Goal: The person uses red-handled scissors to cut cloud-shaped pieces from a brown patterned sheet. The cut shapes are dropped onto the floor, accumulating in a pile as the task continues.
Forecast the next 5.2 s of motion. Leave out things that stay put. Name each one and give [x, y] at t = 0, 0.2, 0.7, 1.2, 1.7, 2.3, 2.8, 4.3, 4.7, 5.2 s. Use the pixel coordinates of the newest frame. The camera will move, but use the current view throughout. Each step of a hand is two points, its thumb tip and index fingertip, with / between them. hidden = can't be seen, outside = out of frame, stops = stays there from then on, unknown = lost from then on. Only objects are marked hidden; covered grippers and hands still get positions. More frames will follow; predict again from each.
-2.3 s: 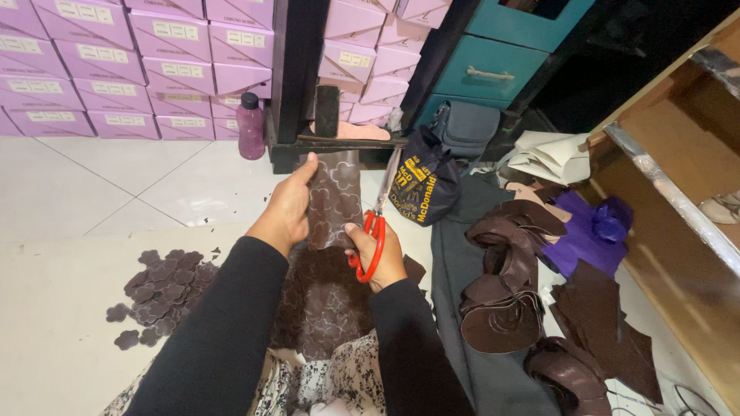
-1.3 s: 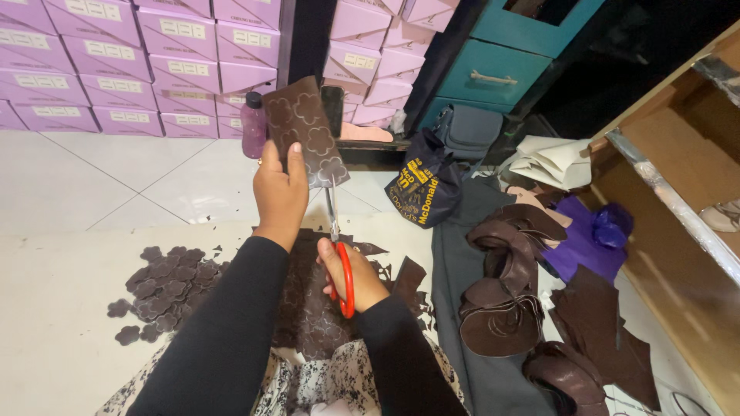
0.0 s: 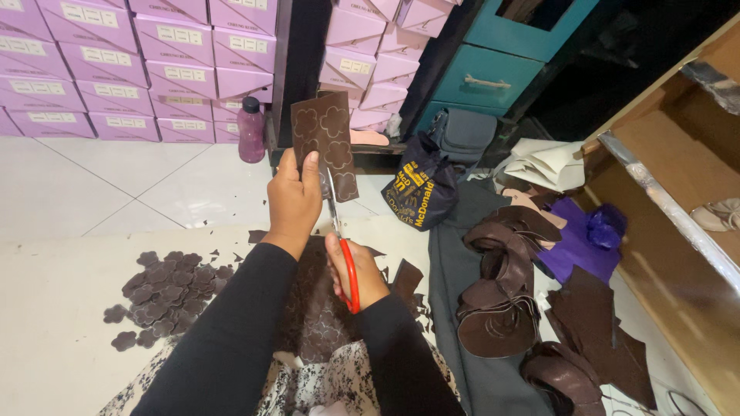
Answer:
red-handled scissors: [341, 238] [342, 238] [339, 237] [336, 235] [229, 239] [254, 233] [306, 220] [349, 227] stops
brown patterned sheet piece: [324, 147] [324, 144] [319, 141] [321, 141] [174, 121] [207, 123] [281, 125] [347, 157] [340, 154] [349, 159]
left hand: [315, 154]/[311, 150] [314, 155]/[310, 154] [310, 154]/[308, 153] [311, 153]/[303, 153] [163, 136]/[164, 134] [196, 137]/[195, 127] [273, 133]/[273, 136] [332, 159]/[335, 154] [327, 159]/[334, 157] [336, 164]/[341, 162]
right hand: [333, 236]/[331, 267] [334, 237]/[327, 262] [331, 235]/[332, 266] [326, 229]/[326, 260] [210, 236]/[224, 272] [239, 231]/[243, 264] [295, 214]/[298, 247] [340, 222]/[337, 251] stops

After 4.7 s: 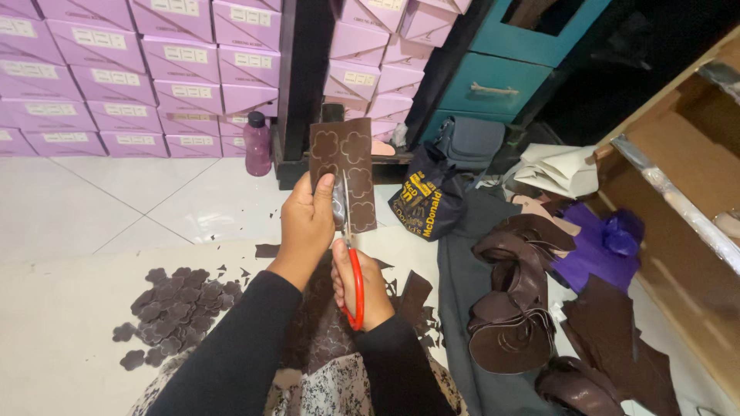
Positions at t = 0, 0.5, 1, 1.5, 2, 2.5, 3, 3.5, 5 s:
red-handled scissors: [350, 248] [354, 248] [360, 244] [338, 254] [349, 251] [334, 254] [339, 259] [346, 253] [350, 253]
brown patterned sheet piece: [342, 173] [351, 179] [356, 185] [327, 195] [342, 199] [333, 196] [342, 195] stops
left hand: [329, 179]/[336, 177] [338, 185]/[343, 182] [345, 190]/[350, 180] [309, 171]/[311, 177] [326, 178]/[325, 181] [322, 179]/[317, 176] [335, 191]/[322, 185] [328, 186]/[324, 189] [325, 181]/[323, 180]
right hand: [340, 243]/[337, 272] [343, 242]/[341, 273] [348, 240]/[345, 268] [322, 262]/[328, 277] [338, 248]/[339, 277] [334, 249]/[313, 283] [344, 245]/[314, 286] [339, 246]/[329, 278] [345, 248]/[333, 279]

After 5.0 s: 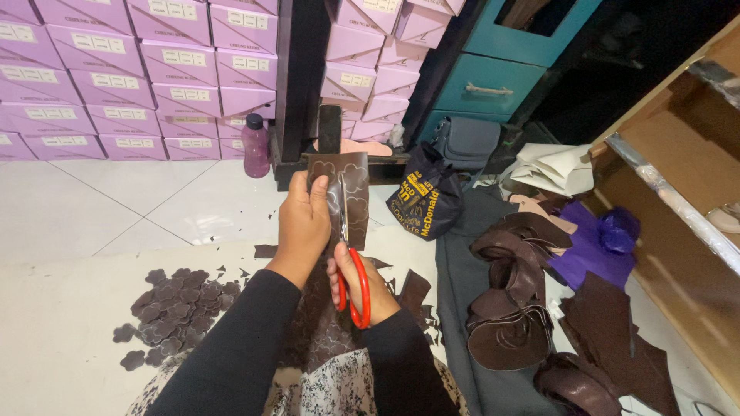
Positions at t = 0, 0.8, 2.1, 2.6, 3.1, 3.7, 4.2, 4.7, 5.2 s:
red-handled scissors: [348, 248] [349, 246] [353, 247] [357, 245] [362, 246] [373, 240] stops
brown patterned sheet piece: [338, 196] [340, 197] [348, 210] [348, 212] [344, 230] [355, 221] stops
narrow brown patterned strip: hidden hidden hidden hidden [372, 205] [389, 213] [384, 213] [387, 211] [383, 207]
left hand: [323, 179]/[321, 178] [325, 177]/[323, 177] [337, 188]/[336, 186] [346, 190]/[335, 198] [350, 195]/[356, 199] [360, 220]/[364, 219] [360, 218]/[367, 216] [354, 208]/[363, 218] [348, 206]/[354, 218]
right hand: [343, 244]/[332, 274] [340, 242]/[340, 275] [343, 243]/[338, 270] [349, 240]/[340, 267] [359, 234]/[339, 258] [374, 230]/[358, 260] [374, 228]/[362, 261] [370, 229]/[363, 263] [368, 230]/[361, 264]

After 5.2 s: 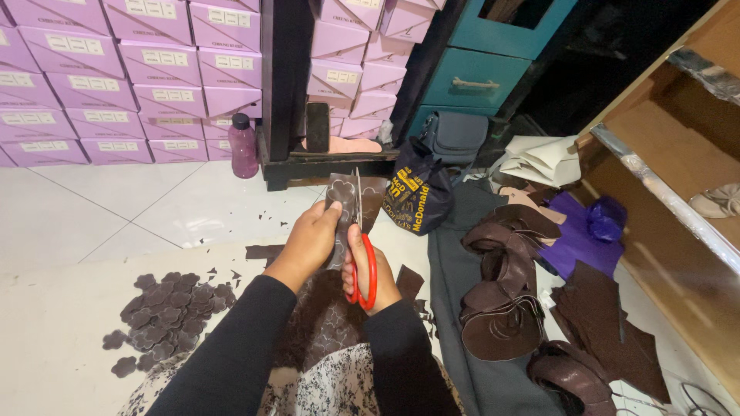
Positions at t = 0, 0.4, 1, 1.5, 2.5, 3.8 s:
red-handled scissors: [361, 236] [364, 235] [392, 228] [403, 232] [373, 239] [415, 215]
brown patterned sheet piece: [343, 217] [346, 221] [350, 233] [334, 225] [345, 213] [338, 198]
narrow brown patterned strip: [371, 203] [375, 206] [376, 216] [373, 222] hidden hidden
left hand: [336, 204]/[342, 216] [341, 209]/[340, 223] [349, 220]/[343, 230] [334, 210]/[348, 213] [341, 221]/[362, 215] [368, 218]/[377, 230]
right hand: [357, 227]/[351, 261] [361, 224]/[353, 257] [400, 219]/[375, 240] [368, 240]/[380, 240] [346, 251]/[364, 253] [380, 211]/[395, 212]

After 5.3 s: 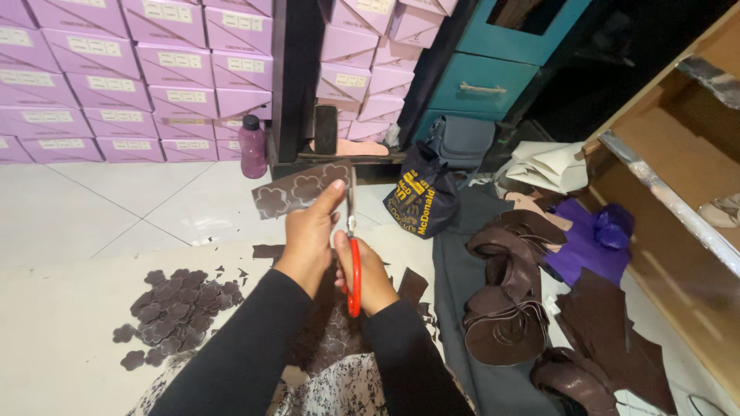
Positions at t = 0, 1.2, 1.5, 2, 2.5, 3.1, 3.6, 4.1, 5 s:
red-handled scissors: [353, 239] [386, 228] [383, 237] [369, 245] stops
brown patterned sheet piece: [303, 191] [349, 193] [355, 220] [339, 219] [336, 217] [335, 218] [336, 217] [330, 219] [327, 221]
left hand: [338, 186]/[340, 192] [356, 206]/[359, 169] [341, 193]/[353, 186] [350, 198]/[357, 199] [344, 193]/[348, 198] [342, 199]/[342, 202] [346, 196]/[347, 197] [342, 194]/[346, 195] [334, 194]/[345, 201]
right hand: [339, 235]/[335, 257] [382, 221]/[367, 247] [375, 230]/[369, 260] [359, 242]/[360, 270] [354, 244]/[353, 269] [354, 245]/[350, 270] [354, 240]/[355, 269] [353, 242]/[360, 275] [356, 247]/[362, 273]

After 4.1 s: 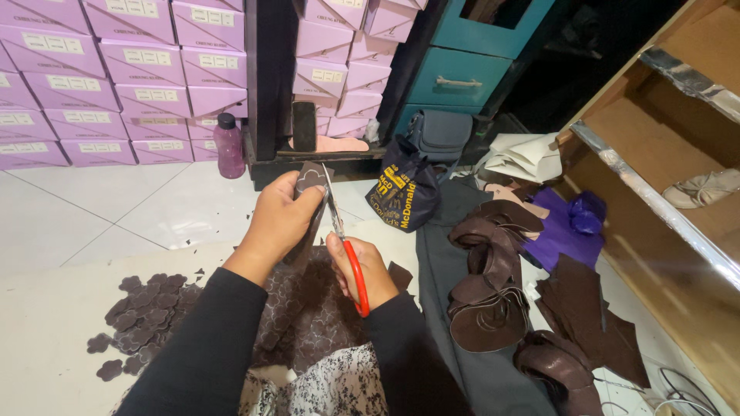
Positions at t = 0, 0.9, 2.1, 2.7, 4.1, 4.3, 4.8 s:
brown patterned sheet piece: [309, 214] [305, 216] [317, 221] [332, 226] [321, 228] [322, 225] [316, 229]
left hand: [320, 188]/[324, 189] [311, 189]/[323, 195] [331, 194]/[339, 196] [337, 192]/[340, 193] [329, 192]/[335, 194] [328, 190]/[333, 194] [331, 198]/[336, 201]
right hand: [332, 236]/[341, 268] [335, 241]/[343, 266] [340, 237]/[339, 260] [346, 230]/[343, 252] [338, 231]/[341, 260] [337, 233]/[342, 260] [341, 238]/[346, 266]

